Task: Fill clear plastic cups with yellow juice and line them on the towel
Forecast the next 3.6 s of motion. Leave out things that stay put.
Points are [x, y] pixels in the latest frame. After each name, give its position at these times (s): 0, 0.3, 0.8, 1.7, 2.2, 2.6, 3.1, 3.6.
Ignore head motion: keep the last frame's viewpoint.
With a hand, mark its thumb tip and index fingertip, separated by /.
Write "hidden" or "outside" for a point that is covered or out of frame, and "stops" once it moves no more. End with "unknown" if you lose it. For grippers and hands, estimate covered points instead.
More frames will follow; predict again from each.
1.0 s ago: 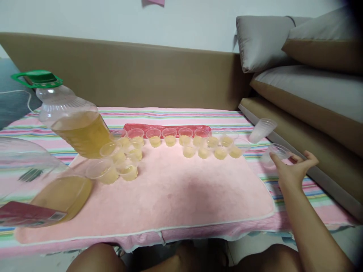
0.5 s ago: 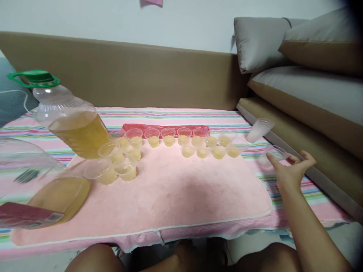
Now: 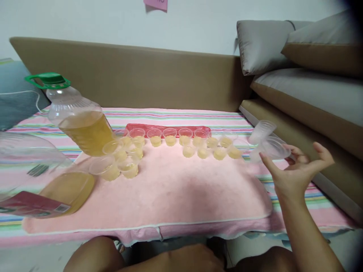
short stack of clear plastic cups: [272, 149] [232, 155] [195, 159] [193, 161] [192, 161] [243, 148] [276, 154] [281, 156]
clear plastic cup: hidden hidden hidden hidden hidden [149, 145] [170, 174] [174, 173]
right hand: [254, 159]/[309, 146] [222, 165]/[262, 146] [194, 167]/[213, 149] [194, 166]/[206, 153] [197, 167]/[204, 153] [228, 156]/[270, 139] [272, 144]/[310, 151] [271, 158]/[313, 156]

